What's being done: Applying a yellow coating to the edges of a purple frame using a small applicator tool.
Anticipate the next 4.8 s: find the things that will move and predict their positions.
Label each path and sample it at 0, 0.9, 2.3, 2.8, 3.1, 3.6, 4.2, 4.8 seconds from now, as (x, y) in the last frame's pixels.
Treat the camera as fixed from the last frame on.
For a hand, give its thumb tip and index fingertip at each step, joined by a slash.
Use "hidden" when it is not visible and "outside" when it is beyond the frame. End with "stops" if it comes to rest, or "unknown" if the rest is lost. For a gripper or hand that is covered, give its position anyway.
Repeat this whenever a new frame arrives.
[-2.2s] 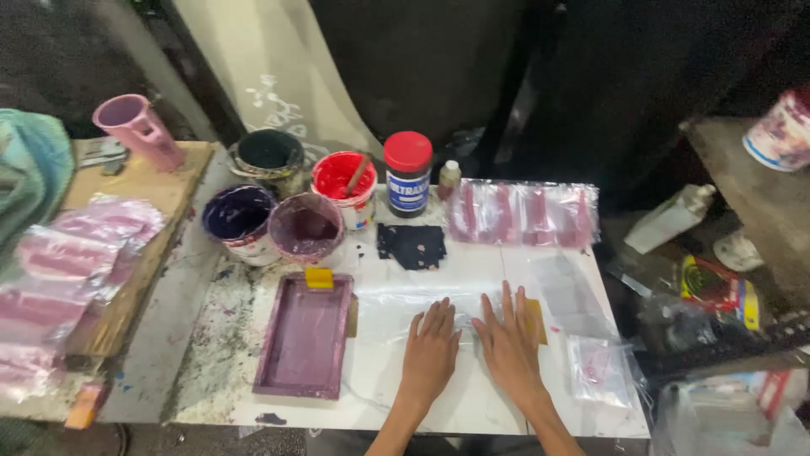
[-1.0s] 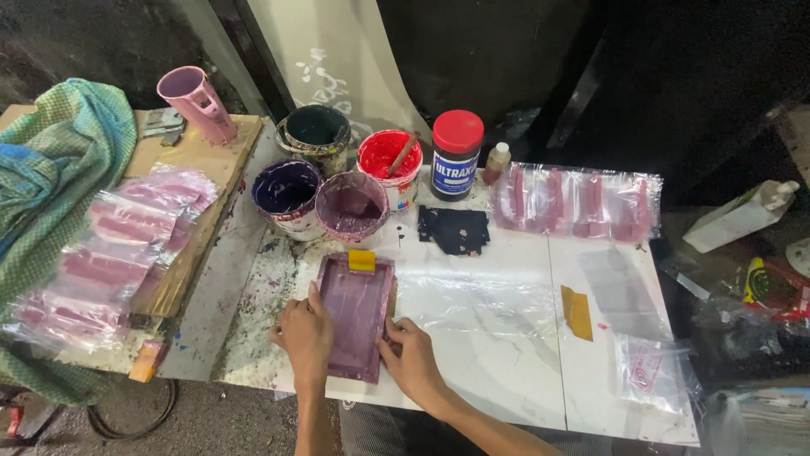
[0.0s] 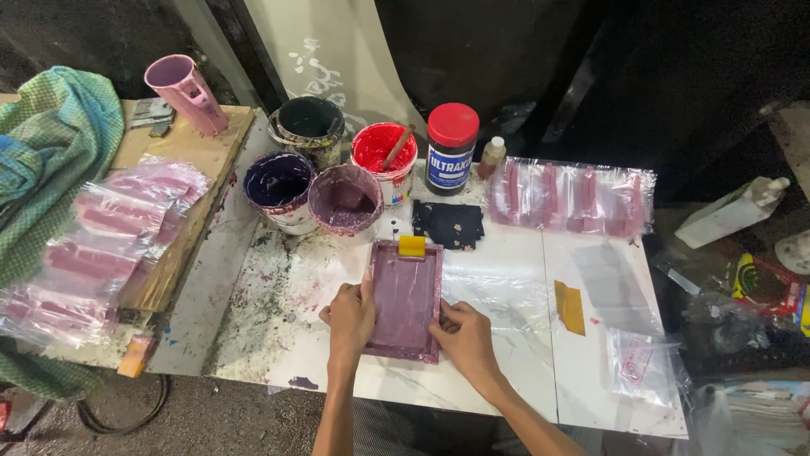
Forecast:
small yellow squeegee: (411, 246) (412, 244) (412, 244) (412, 244) (412, 244) (412, 244) (411, 245) (396, 318)
left hand: (368, 275)/(376, 314) (368, 274)/(374, 309) (364, 281)/(370, 299) (402, 372)/(362, 290) (403, 362)/(361, 288) (403, 363)/(362, 287) stops
right hand: (429, 323)/(436, 300) (443, 316)/(440, 298) (453, 312)/(446, 295) (442, 255)/(447, 236) (440, 265)/(447, 245) (442, 267)/(447, 247) (412, 245)/(408, 234) (404, 333)/(400, 322)

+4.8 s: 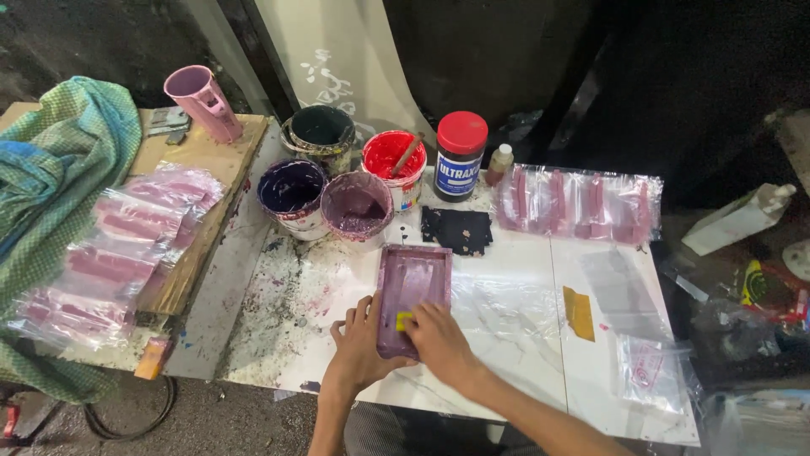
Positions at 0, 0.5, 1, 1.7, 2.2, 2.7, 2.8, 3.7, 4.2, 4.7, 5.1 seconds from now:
small yellow squeegee: (406, 322) (414, 279) (409, 264) (416, 267) (415, 340) (412, 271) (409, 294) (405, 339) (408, 264) (414, 275) (417, 329)
right hand: (415, 337)/(410, 326) (413, 286)/(420, 290) (417, 269)/(412, 268) (424, 272)/(418, 267) (438, 355)/(422, 342) (416, 279)/(414, 279) (413, 305)/(412, 303) (414, 355)/(412, 342) (408, 267)/(411, 267) (415, 276)/(423, 285) (425, 360)/(426, 336)

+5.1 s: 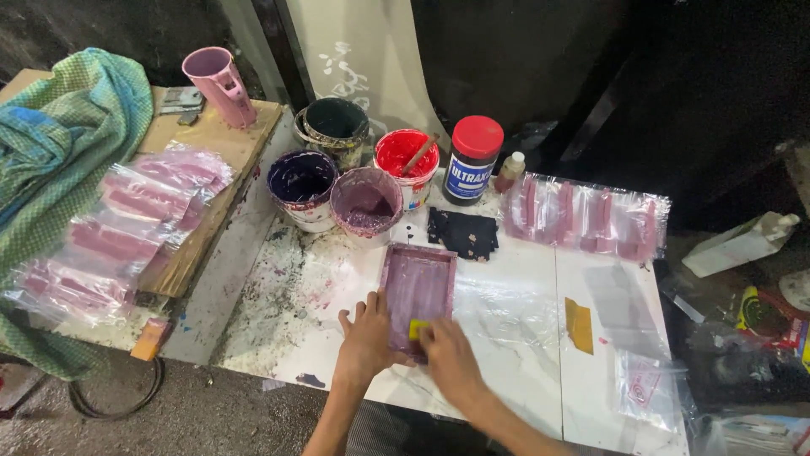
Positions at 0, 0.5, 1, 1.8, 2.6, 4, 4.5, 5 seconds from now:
small yellow squeegee: (418, 329) (417, 264) (404, 333) (422, 252) (425, 252) (425, 252) (425, 252) (429, 245)
left hand: (415, 366)/(381, 291) (416, 366)/(381, 294) (415, 367)/(381, 293) (412, 350)/(383, 295) (385, 297)/(378, 302) (376, 300)/(378, 303) (380, 298)/(377, 304) (386, 296)/(383, 297)
right hand: (423, 362)/(426, 337) (420, 267)/(420, 265) (413, 349)/(406, 340) (429, 250)/(428, 245) (460, 320)/(458, 298) (460, 320)/(457, 295) (460, 320)/(457, 295) (476, 314)/(470, 296)

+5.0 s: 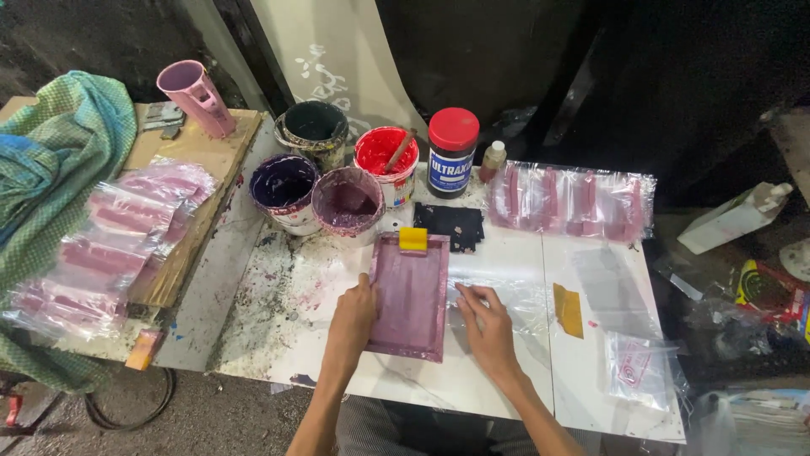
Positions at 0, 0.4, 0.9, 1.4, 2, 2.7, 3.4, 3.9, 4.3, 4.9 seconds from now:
purple screen-printing frame: (409, 296) (467, 297) (520, 300) (466, 304) (446, 300) stops
small yellow squeegee: (413, 238) (477, 237) (531, 240) (470, 248) (450, 245) stops
left hand: (372, 291)/(370, 292) (417, 299)/(425, 283) (386, 287)/(390, 281) (380, 301)/(392, 286) (380, 302)/(394, 287) (387, 310)/(404, 293) (387, 306)/(404, 292) (387, 308)/(404, 292) (390, 307)/(406, 291) (398, 307)/(407, 289)
right hand: (461, 303)/(455, 286) (497, 313)/(505, 299) (554, 318)/(556, 309) (501, 314)/(502, 306) (477, 307)/(483, 299) (473, 307)/(481, 298) (474, 307)/(483, 296) (484, 304)/(487, 297) (481, 311)/(484, 302) (484, 316)/(484, 305)

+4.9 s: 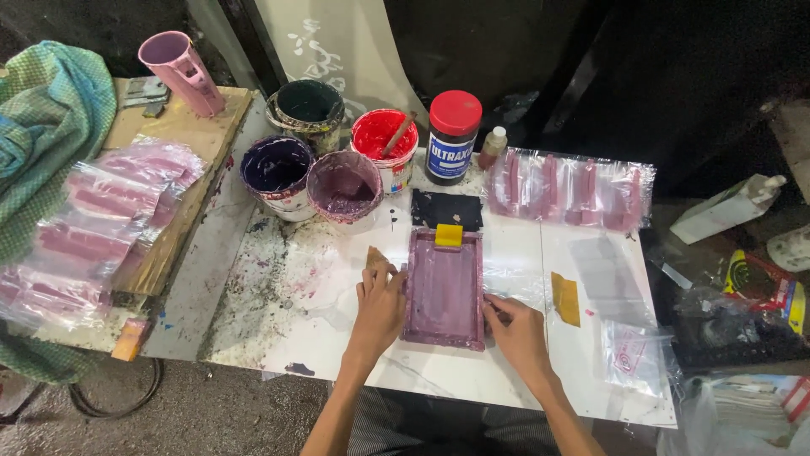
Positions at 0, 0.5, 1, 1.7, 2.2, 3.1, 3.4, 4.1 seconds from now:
small yellow squeegee: (448, 234) (448, 234) (448, 234) (445, 240) (442, 278) (438, 291) (441, 300) (455, 299)
left hand: (396, 297)/(405, 278) (398, 296)/(406, 279) (440, 352)/(408, 277) (433, 353)/(413, 279) (433, 350)/(412, 281) (435, 350)/(416, 289) stops
right hand: (484, 306)/(484, 295) (485, 306)/(484, 297) (479, 259)/(477, 247) (449, 242)/(443, 235) (442, 289)/(439, 287) (444, 303)/(439, 300) (453, 308)/(444, 305) (464, 318)/(456, 301)

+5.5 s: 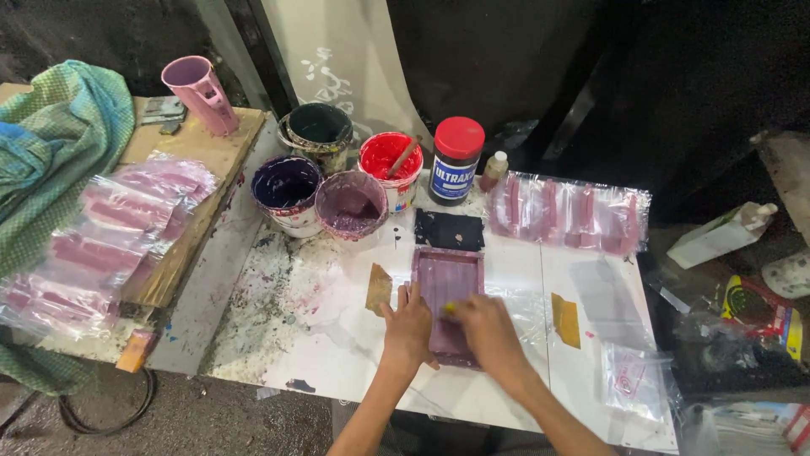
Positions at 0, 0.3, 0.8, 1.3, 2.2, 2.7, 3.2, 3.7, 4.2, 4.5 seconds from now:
small yellow squeegee: (451, 308) (434, 259) (431, 335) (460, 299) (443, 262) (443, 310) (449, 284) (443, 275) (445, 333) (447, 266)
right hand: (464, 320)/(443, 311) (441, 263)/(435, 263) (430, 345)/(439, 352) (470, 303)/(464, 312) (448, 261)/(443, 264) (451, 319)/(445, 318) (459, 289)/(449, 290) (450, 278)/(444, 282) (457, 353)/(447, 335) (457, 266)/(449, 272)

